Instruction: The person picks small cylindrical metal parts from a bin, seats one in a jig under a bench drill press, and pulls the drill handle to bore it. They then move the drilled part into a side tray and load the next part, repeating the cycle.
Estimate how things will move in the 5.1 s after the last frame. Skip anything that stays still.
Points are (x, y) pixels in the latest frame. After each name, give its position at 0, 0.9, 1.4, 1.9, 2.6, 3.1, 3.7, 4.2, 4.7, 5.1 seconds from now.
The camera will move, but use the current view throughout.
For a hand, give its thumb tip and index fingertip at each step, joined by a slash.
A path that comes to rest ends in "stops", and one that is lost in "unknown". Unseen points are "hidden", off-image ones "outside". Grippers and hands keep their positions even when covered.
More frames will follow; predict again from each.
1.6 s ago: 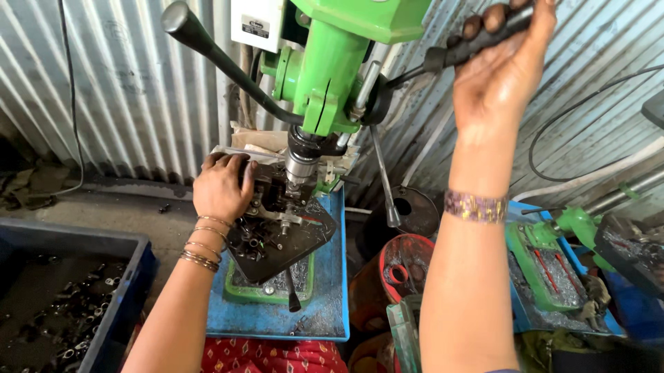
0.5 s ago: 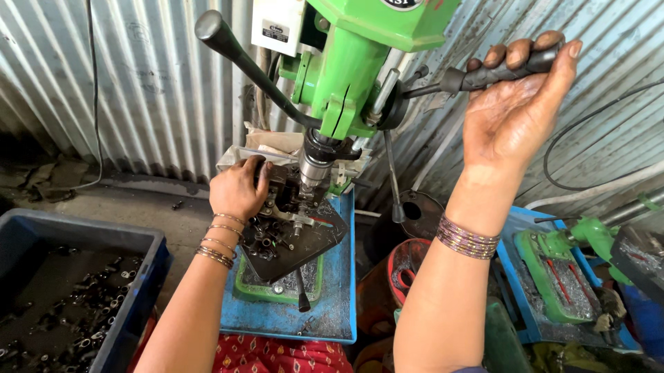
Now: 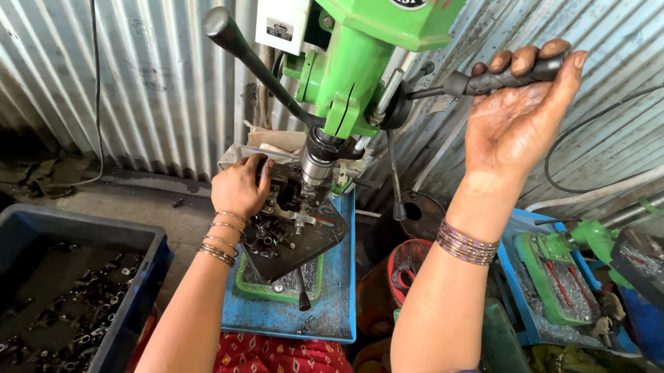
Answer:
drill press feed handle with black grip: (475, 84) (473, 93) (472, 105) (471, 44) stops
metal toggle clamp: (278, 211) (277, 212) (275, 209) (257, 209) stops
left hand: (270, 163)/(261, 161) (269, 163)/(261, 161) (266, 171)/(244, 158) (286, 198)/(308, 195) (317, 232)/(314, 210) (320, 227)/(317, 220) (293, 212)/(289, 206) (290, 216)/(299, 210) (297, 207)/(293, 203) (312, 221)/(306, 203)
right hand: (585, 61)/(542, 66) (581, 79)/(539, 81) (571, 95)/(534, 99) outside/(520, 1) outside outside/(509, 4) outside/(513, 4) outside/(512, 1) outside outside/(515, 3)

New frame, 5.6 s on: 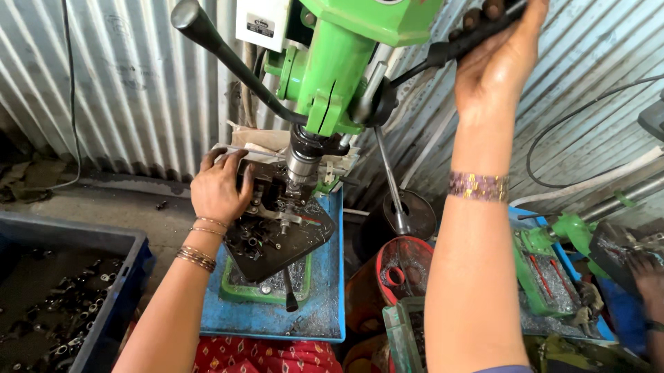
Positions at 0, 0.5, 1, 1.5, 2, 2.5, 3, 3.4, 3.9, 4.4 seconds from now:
drill press feed handle with black grip: (456, 48) (460, 67) (459, 72) (458, 76) (457, 82) (458, 87) (456, 91) (453, 112) (454, 47) (451, 44)
metal toggle clamp: (261, 210) (264, 212) (263, 212) (263, 212) (263, 212) (263, 211) (262, 211) (262, 210) (240, 212) (240, 212)
small dark cylindrical metal part: (292, 201) (292, 201) (292, 201) (292, 201) (292, 201) (292, 201) (292, 201) (292, 201) (290, 202) (355, 230)
left hand: (251, 165)/(242, 151) (256, 166)/(245, 157) (256, 167)/(245, 158) (256, 166)/(246, 158) (255, 166)/(246, 158) (256, 166)/(246, 159) (254, 166)/(246, 159) (253, 170)/(229, 147) (272, 198)/(293, 194) (353, 243)/(357, 228)
right hand: outside (563, 31)/(523, 35) (561, 45)/(522, 47) (561, 52)/(521, 56) (558, 62)/(521, 63) (557, 72)/(519, 72) (555, 79)/(517, 81) (542, 114)/(506, 113) outside outside/(497, 0)

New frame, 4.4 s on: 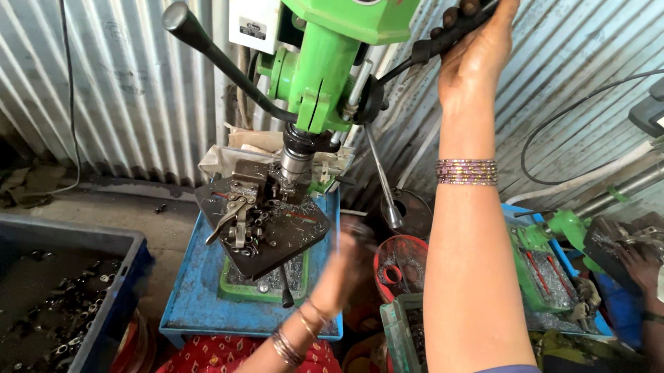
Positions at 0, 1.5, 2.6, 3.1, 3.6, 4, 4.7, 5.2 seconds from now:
drill press feed handle with black grip: (439, 44) (437, 42) (441, 42) (445, 55) (446, 66) (446, 69) (446, 73) (446, 77)
metal toggle clamp: (239, 208) (239, 208) (239, 208) (257, 209) stops
small dark cylindrical metal part: hidden (281, 216) (288, 199) stops
left hand: (348, 241)/(353, 226) (302, 238)/(296, 226) (261, 198)/(254, 185) (248, 160)/(238, 155) (251, 160)/(239, 163) stops
right hand: outside/(482, 1) outside/(477, 1) outside/(482, 0) (538, 7)/(504, 17) (542, 34)/(505, 38) (541, 45)/(505, 46) (541, 49)/(505, 53) (538, 57)/(504, 59)

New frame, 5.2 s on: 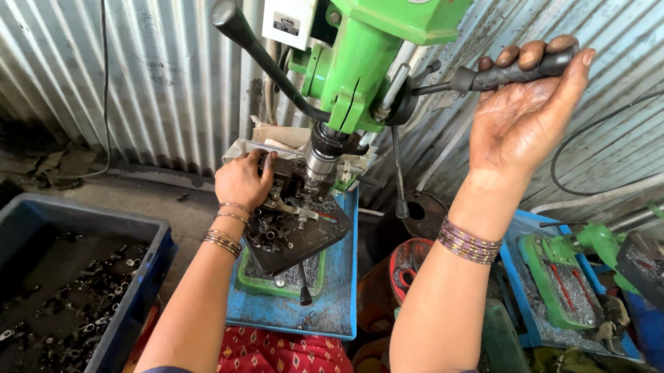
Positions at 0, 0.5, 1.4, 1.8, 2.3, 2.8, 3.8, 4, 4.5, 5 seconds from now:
drill press feed handle with black grip: (485, 79) (483, 83) (482, 90) (477, 106) (479, 44) stops
metal toggle clamp: (280, 206) (280, 207) (281, 204) (280, 205) (260, 205) stops
small dark cylindrical metal part: hidden hidden hidden hidden hidden hidden (254, 240) (259, 244) (312, 218) (309, 202)
left hand: (273, 154)/(262, 157) (273, 154)/(261, 159) (272, 154)/(263, 156) (272, 166)/(249, 153) (286, 195)/(301, 189) (369, 284)/(358, 255) (276, 262)/(262, 241) (283, 257)/(269, 241) (311, 226)/(312, 218) (306, 202)/(315, 205)
right hand: (591, 61)/(550, 62) (590, 68)/(548, 69) (585, 82)/(545, 79) (575, 107)/(534, 107) outside outside outside outside outside outside

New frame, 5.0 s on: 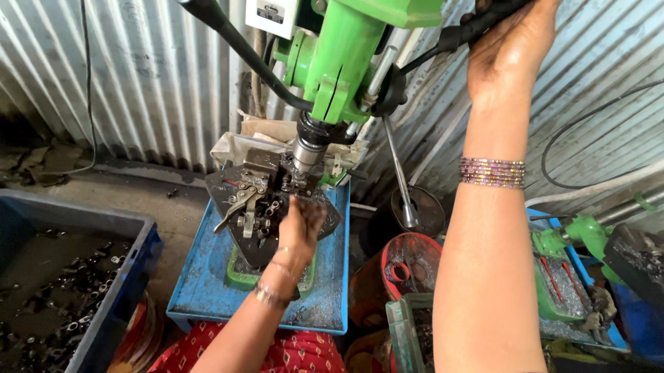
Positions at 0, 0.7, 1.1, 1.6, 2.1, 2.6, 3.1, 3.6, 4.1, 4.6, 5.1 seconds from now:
drill press feed handle with black grip: (467, 31) (473, 46) (471, 57) (471, 60) (471, 63) (470, 67) (470, 71) (469, 76) (466, 91) (472, 45) (462, 30)
metal toggle clamp: (246, 202) (266, 198) (269, 198) (268, 200) (268, 200) (267, 200) (268, 199) (268, 199) (268, 199) (245, 199) (245, 199)
left hand: (297, 197)/(305, 200) (256, 146)/(244, 136) (256, 146)/(245, 145) (257, 147)/(245, 149) (257, 147)/(246, 151) (256, 145)/(245, 152) (256, 146)/(245, 153) (256, 146)/(245, 155) (255, 146)/(244, 155) (253, 189)/(244, 175) (273, 200)/(290, 189)
right hand: outside outside (583, 21)/(539, 25) (581, 34)/(538, 37) (578, 42)/(538, 42) (575, 50)/(538, 48) (574, 62)/(536, 55) (570, 72)/(534, 65) (562, 94)/(523, 92) (581, 2)/(535, 11) outside

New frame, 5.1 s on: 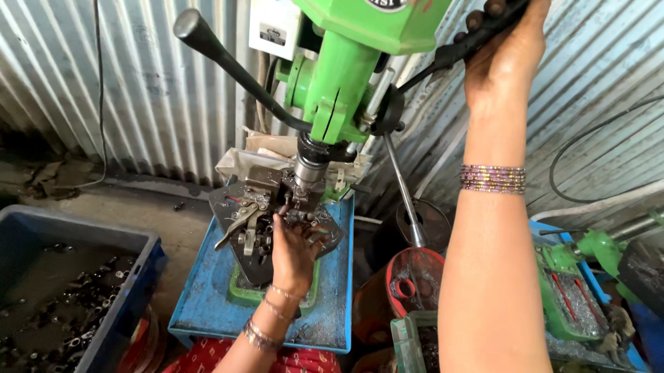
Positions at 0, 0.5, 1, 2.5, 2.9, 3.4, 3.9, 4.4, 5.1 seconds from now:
drill press feed handle with black grip: (462, 49) (465, 44) (467, 42) (468, 47) (468, 47) (472, 57) (472, 77) (472, 81) (472, 86)
metal toggle clamp: (248, 216) (248, 216) (248, 216) (248, 216) (248, 216) (271, 217) stops
small dark cylindrical metal part: (298, 211) (403, 302) hidden hidden hidden hidden hidden hidden hidden
left hand: (275, 215)/(293, 204) (403, 303)/(390, 274) (263, 251)/(240, 246) (300, 211)/(287, 207) (300, 227)/(295, 213) (257, 162)/(247, 163) (259, 161)/(247, 173) stops
right hand: outside/(511, 4) outside outside/(511, 1) outside/(518, 4) outside (575, 7)/(530, 13) (564, 50)/(536, 49) (552, 57)/(532, 59) (578, 81)/(532, 75)

